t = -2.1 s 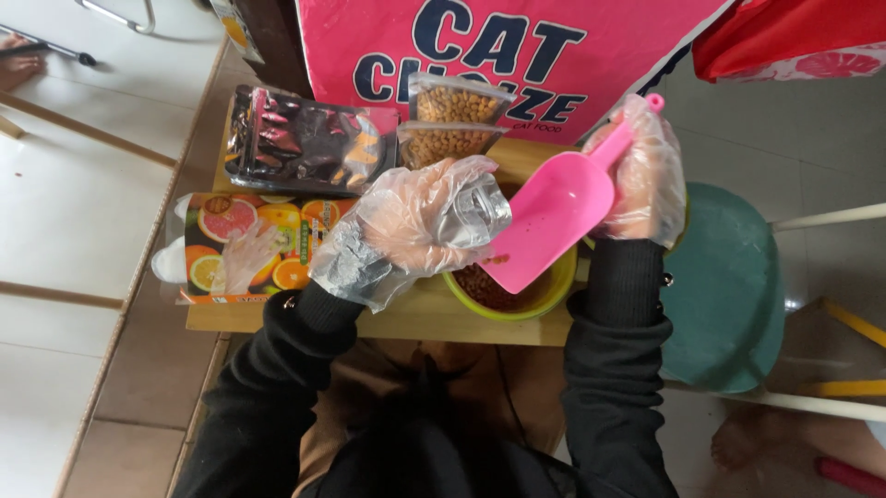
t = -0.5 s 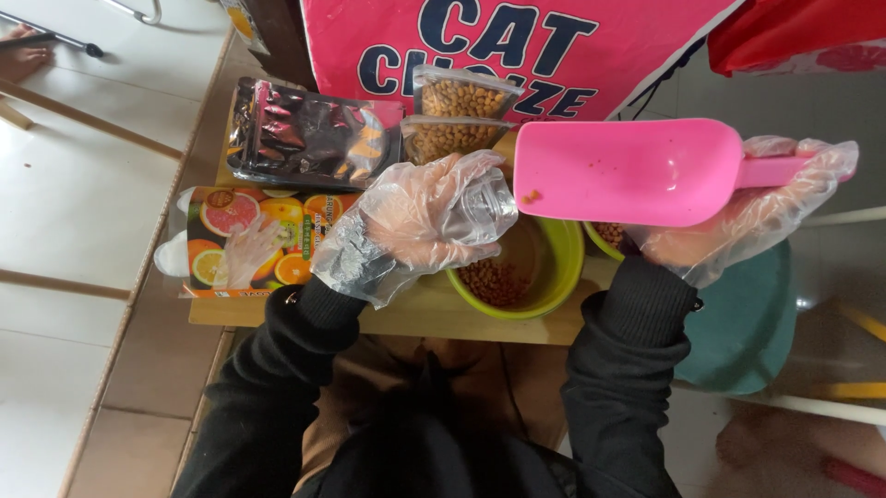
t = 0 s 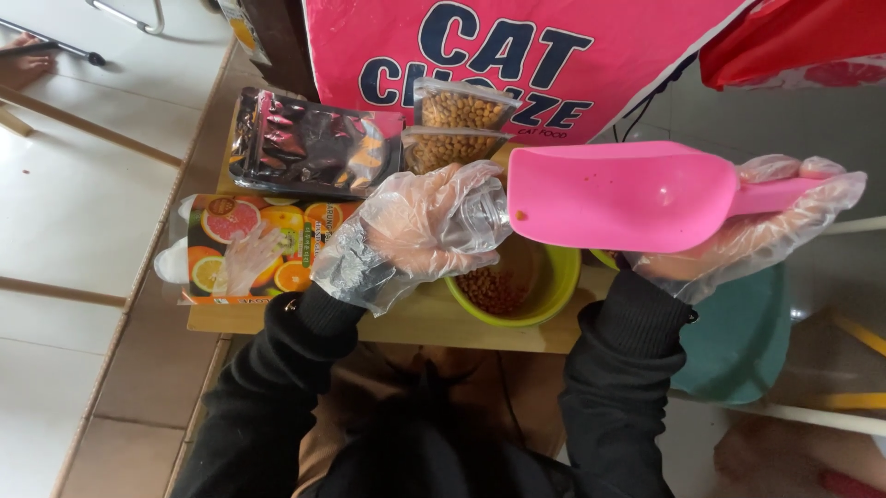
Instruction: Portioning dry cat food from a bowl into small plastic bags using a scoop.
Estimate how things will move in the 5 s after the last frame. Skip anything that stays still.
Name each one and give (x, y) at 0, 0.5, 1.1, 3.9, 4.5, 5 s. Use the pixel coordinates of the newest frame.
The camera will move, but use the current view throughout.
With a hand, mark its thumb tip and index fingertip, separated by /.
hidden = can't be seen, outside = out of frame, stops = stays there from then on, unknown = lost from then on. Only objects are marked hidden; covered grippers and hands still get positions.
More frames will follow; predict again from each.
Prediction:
pink plastic scoop: (651, 196) (645, 209) (590, 202) (636, 180) (647, 184) (649, 192)
left hand: (446, 170)/(496, 162) (485, 255)/(489, 162) (486, 255)/(481, 163) (451, 218)/(486, 167) (475, 252)/(486, 169) (485, 257)/(486, 163)
right hand: (771, 193)/(844, 186) (763, 182)/(848, 211) (696, 116)/(670, 160) (750, 186)/(795, 171) (738, 181)/(811, 207) (764, 181)/(816, 196)

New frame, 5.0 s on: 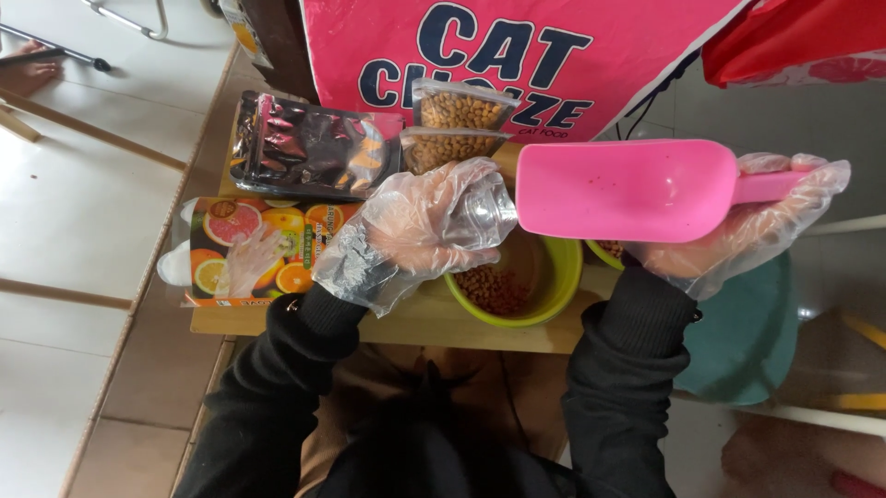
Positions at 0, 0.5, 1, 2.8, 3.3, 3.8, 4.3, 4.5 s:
pink plastic scoop: (651, 190) (582, 221) (536, 222) (643, 174) (643, 176) (646, 181) (653, 187) (644, 195)
left hand: (486, 255)/(487, 162) (483, 246)/(481, 156) (487, 249)/(485, 160) (457, 171)/(500, 171) (455, 200)/(492, 167) (481, 255)/(493, 164) (480, 254)/(491, 161) (495, 247)/(492, 157)
right hand: (767, 177)/(819, 190) (672, 122)/(647, 133) (585, 122)/(577, 134) (799, 171)/(802, 148) (795, 176)/(814, 146) (750, 164)/(810, 175) (783, 205)/(829, 169) (771, 164)/(774, 189)

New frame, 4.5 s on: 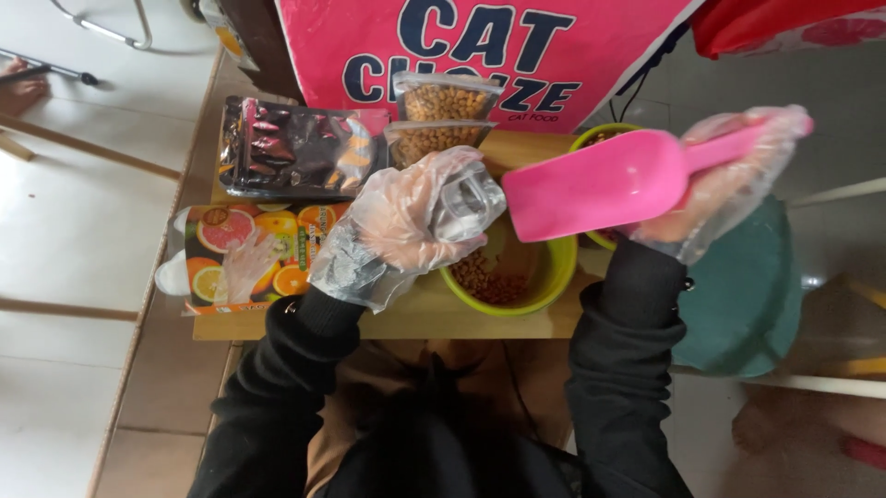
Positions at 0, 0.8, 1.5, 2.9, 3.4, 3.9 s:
pink plastic scoop: (626, 177) (556, 213) (570, 198) (594, 189) (639, 173) (636, 170)
left hand: (481, 240)/(471, 149) (476, 253)/(487, 163) (486, 245)/(480, 160) (480, 240)/(477, 150) (450, 219)/(476, 162) (486, 251)/(477, 159)
right hand: (751, 136)/(753, 163) (662, 111)/(614, 145) (655, 134)/(616, 153) (686, 112)/(682, 121) (736, 182)/(749, 140) (742, 177)/(757, 140)

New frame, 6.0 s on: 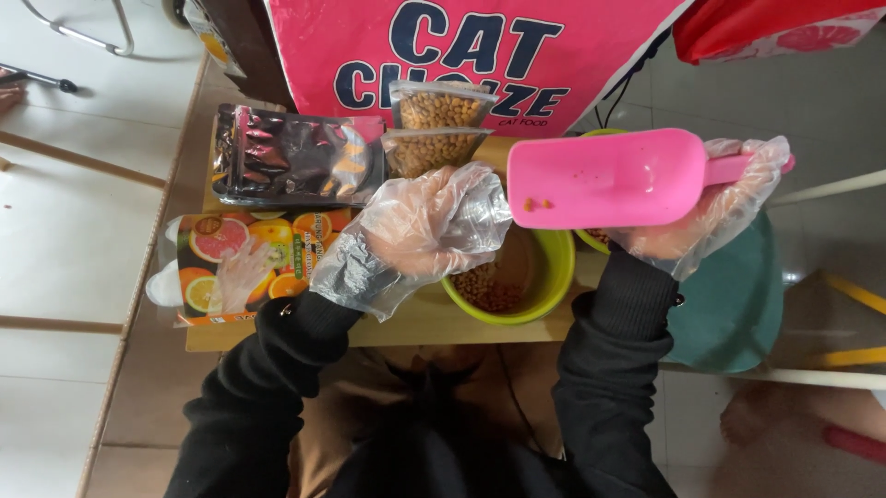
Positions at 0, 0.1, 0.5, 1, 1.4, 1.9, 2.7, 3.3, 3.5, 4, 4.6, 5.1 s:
pink plastic scoop: (631, 177) (628, 180) (629, 183) (634, 187) (640, 193) (641, 184) (575, 205) (534, 217) (534, 215) (540, 217) (617, 184) (629, 174)
left hand: (435, 198)/(480, 193) (471, 256)/(489, 202) (480, 256)/(479, 169) (478, 259)/(478, 168) (475, 247)/(471, 174) (473, 257)/(473, 167) (470, 250)/(468, 166) (457, 248)/(477, 173) (453, 245)/(477, 174) (443, 241)/(476, 174) (435, 242)/(474, 173) (466, 256)/(482, 184)
right hand: (747, 176)/(772, 152) (756, 174)/(773, 148) (740, 181)/(769, 155) (787, 167)/(754, 174) (744, 178)/(802, 185) (735, 164)/(790, 199) (660, 119)/(644, 124) (582, 124)/(571, 130) (582, 125)/(574, 133) (595, 122)/(582, 135) (725, 141)/(737, 138) (729, 185)/(765, 152)

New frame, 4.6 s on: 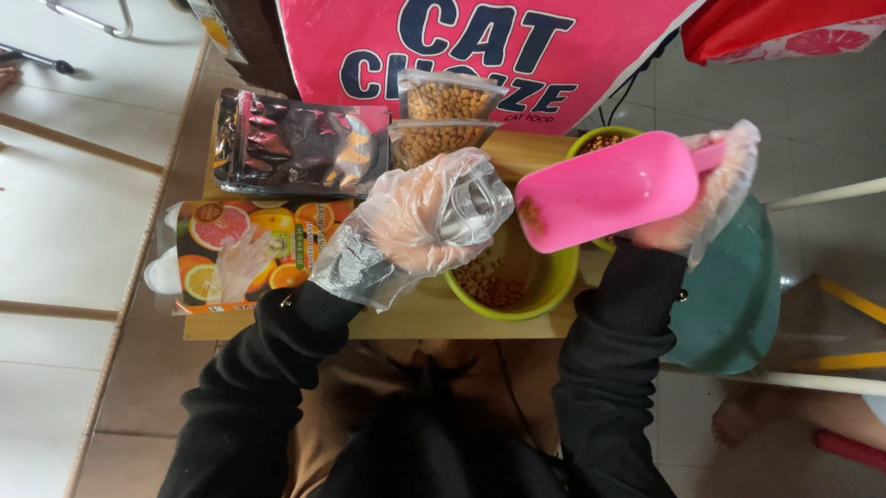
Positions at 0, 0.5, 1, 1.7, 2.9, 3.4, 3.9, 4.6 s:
pink plastic scoop: (623, 184) (635, 173) (623, 185) (638, 187) (621, 165) (613, 176) (588, 200) (535, 212)
left hand: (438, 237)/(479, 169) (468, 252)/(486, 180) (480, 255)/(485, 167) (476, 253)/(481, 163) (476, 244)/(468, 165) (481, 246)/(479, 168) (460, 244)/(480, 154) (478, 243)/(471, 162)
right hand: (734, 143)/(747, 140) (735, 188)/(772, 156) (731, 191)/(749, 156) (763, 206)/(800, 172) (644, 174)/(749, 153) (710, 143)/(749, 150) (723, 144)/(697, 154) (594, 127)/(574, 157)

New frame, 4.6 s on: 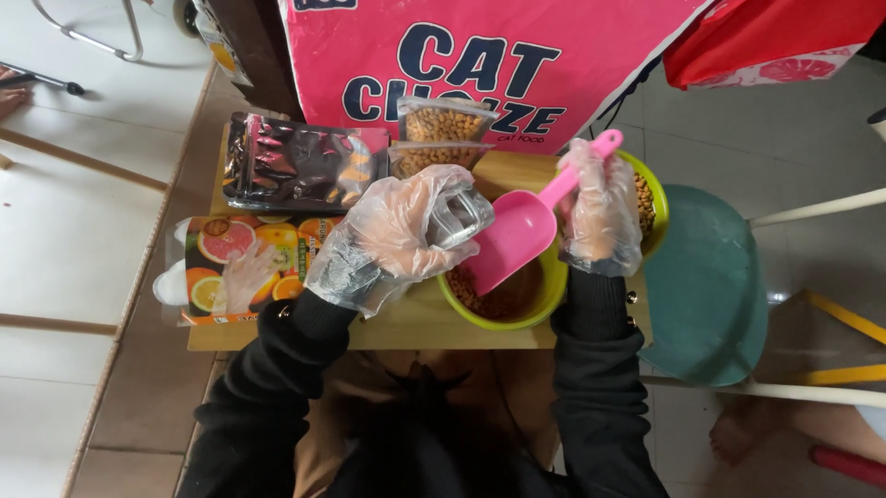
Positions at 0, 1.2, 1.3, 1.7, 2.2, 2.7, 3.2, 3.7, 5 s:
pink plastic scoop: (527, 224) (602, 194) (621, 192) (612, 194) (623, 206) (634, 204) (563, 227) (533, 226) (604, 202)
left hand: (475, 252)/(467, 178) (449, 253)/(477, 179) (469, 263)/(476, 176) (480, 259)/(476, 173) (474, 262)/(475, 173) (474, 261)/(477, 177) (472, 251)/(465, 167) (462, 260)/(467, 170) (464, 257)/(469, 170)
right hand: (579, 146)/(562, 173) (662, 182)/(715, 168) (694, 196)/(739, 181) (636, 209)/(728, 195) (710, 195)/(763, 205) (727, 200)/(768, 223) (628, 164)/(612, 175) (585, 148)/(565, 171) (686, 177)/(715, 164)

